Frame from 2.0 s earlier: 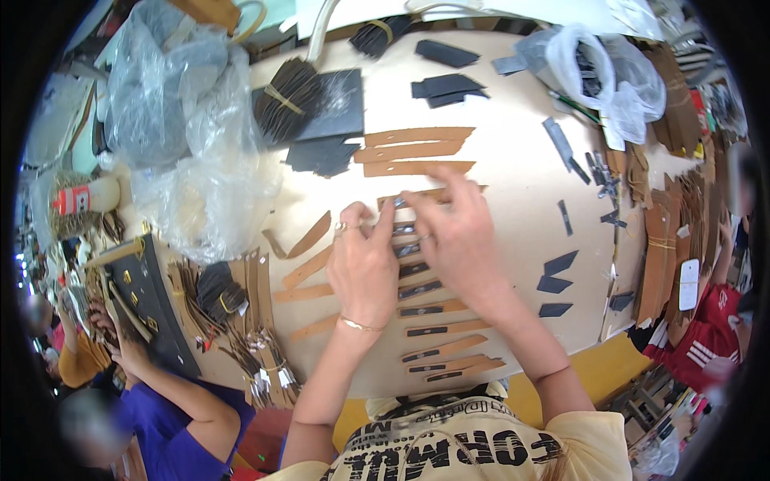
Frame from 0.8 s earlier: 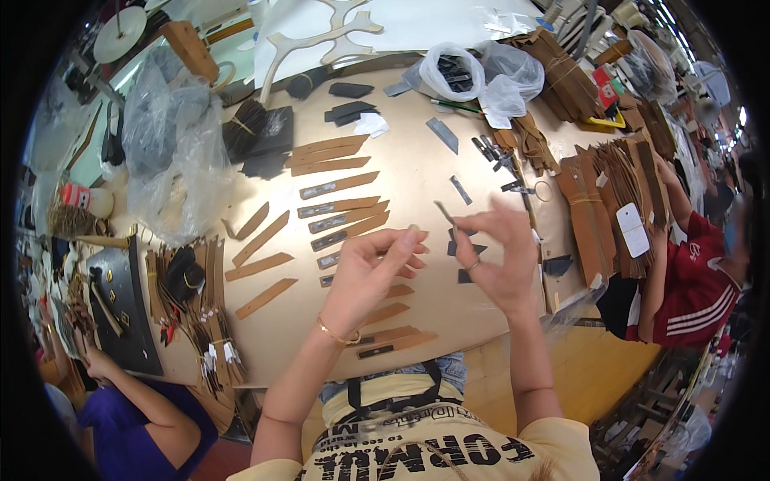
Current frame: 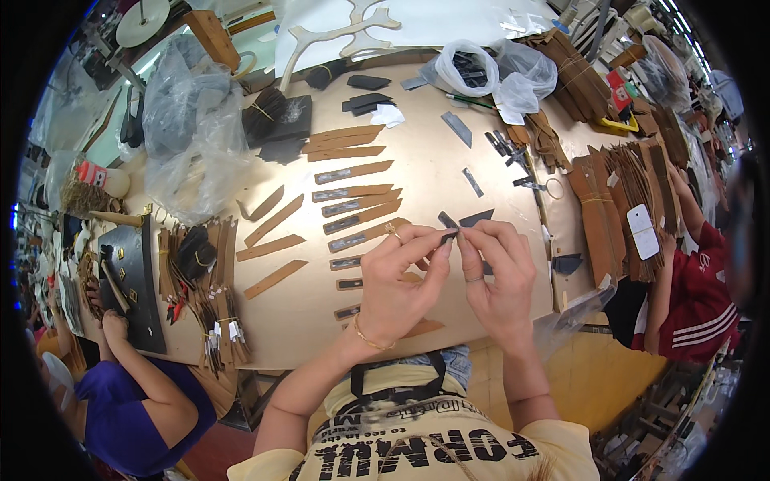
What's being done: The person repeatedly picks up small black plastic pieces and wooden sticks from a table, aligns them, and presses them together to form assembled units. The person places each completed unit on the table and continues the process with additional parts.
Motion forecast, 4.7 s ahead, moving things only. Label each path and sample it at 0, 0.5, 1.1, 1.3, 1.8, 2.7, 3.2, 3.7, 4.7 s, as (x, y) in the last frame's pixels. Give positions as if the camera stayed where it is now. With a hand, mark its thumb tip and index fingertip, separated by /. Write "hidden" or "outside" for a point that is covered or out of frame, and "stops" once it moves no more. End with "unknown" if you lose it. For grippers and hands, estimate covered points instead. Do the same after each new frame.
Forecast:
black slotted strip: (450, 236) (428, 222) (447, 244) (456, 246) (453, 252) (441, 253) (422, 196) (401, 192) (341, 204)
left hand: (446, 248)/(451, 231) (416, 232)/(424, 234) (429, 271)/(438, 241) (429, 277)/(448, 247) (428, 280)/(447, 251) (428, 262)/(438, 256) (409, 224)/(416, 198) (388, 195)/(397, 199) (314, 234)/(331, 209)
right hand: (461, 246)/(464, 230) (582, 273)/(583, 274) (453, 271)/(452, 262) (454, 272)/(455, 264) (454, 273)/(454, 267) (442, 266)/(445, 260) (423, 218)/(423, 213) (409, 198)/(412, 199) (348, 197)/(340, 194)

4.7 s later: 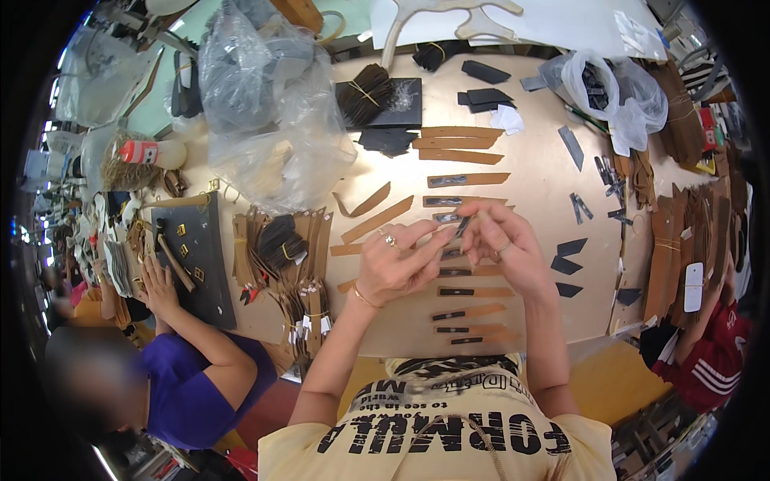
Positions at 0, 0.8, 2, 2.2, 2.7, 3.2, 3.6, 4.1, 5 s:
black slotted strip: (462, 226) (485, 182) (505, 181) (469, 165) (456, 165) stops
brown angled strip: (461, 156) (461, 156) (478, 168) (474, 165) (467, 168) stops
left hand: (426, 246)/(452, 230) (441, 203)/(451, 189) (444, 197)/(462, 168) (433, 186)/(440, 161) (446, 170)/(435, 173) (444, 169)/(434, 173) (444, 167)/(433, 172) (430, 180)/(440, 168) (472, 204)/(480, 187)
right hand: (473, 223)/(460, 212) (503, 180)/(499, 164) (522, 196)/(527, 172) (489, 176)/(495, 148) (470, 173)/(484, 138) (469, 172)/(482, 149) (468, 170)/(484, 148) (477, 187)/(460, 165) (583, 216)/(589, 195)

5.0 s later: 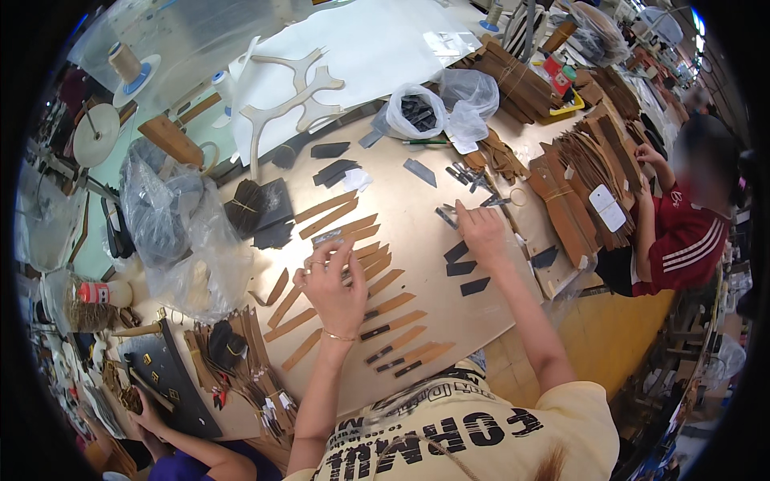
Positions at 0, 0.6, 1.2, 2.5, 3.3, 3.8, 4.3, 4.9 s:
black slotted strip: (446, 218) (372, 255) (295, 238) (320, 224) stops
left hand: (351, 258)/(350, 242) (365, 254)/(372, 250) (296, 250)/(293, 243) (322, 231)/(319, 231) (323, 251)/(318, 233) (323, 254)/(318, 231) (321, 254)/(319, 230) (307, 242)/(310, 229)
right hand: (466, 221)/(461, 201) (396, 266)/(379, 245) (342, 253)/(341, 224) (341, 225)/(344, 204) (335, 219)/(338, 211) (339, 217)/(347, 205) (345, 222)/(338, 212) (437, 218)/(435, 200)

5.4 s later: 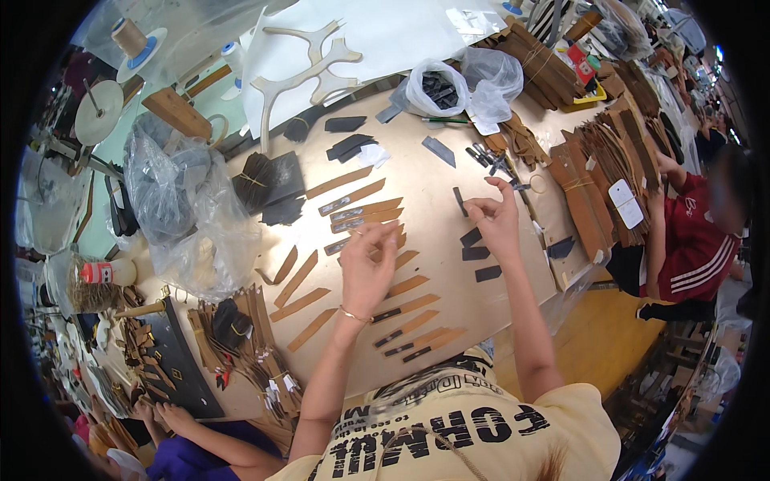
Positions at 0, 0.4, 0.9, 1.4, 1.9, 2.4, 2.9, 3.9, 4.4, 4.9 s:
black slotted strip: (461, 202) (469, 187) stops
black slotted strip: hidden hidden (525, 182) (474, 214) (331, 232) (317, 206) (334, 194) stops
left hand: (391, 235)/(395, 223) (399, 248)/(403, 234) (406, 257)/(409, 243) (423, 250)/(425, 238) (330, 237)/(339, 236) (321, 209)/(324, 212) (333, 198)/(334, 204) (330, 194)/(327, 198) (324, 203)/(322, 192) (325, 214)/(326, 196)
right hand: (469, 207)/(480, 185) (504, 200)/(508, 186) (520, 196)/(519, 187) (468, 222)/(465, 214) (358, 246)/(345, 214) (354, 206)/(352, 179) (349, 189)/(347, 174) (350, 185)/(353, 172) (348, 187)/(345, 175) (366, 196)/(350, 181)

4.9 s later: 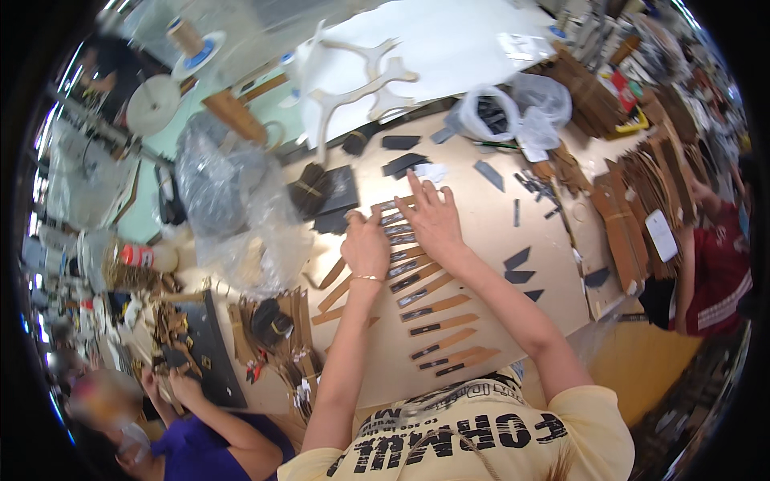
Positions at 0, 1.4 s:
left hand: (375, 227)/(377, 209) (488, 264)/(488, 257)
right hand: (416, 213)/(402, 197) (509, 268)/(516, 225)

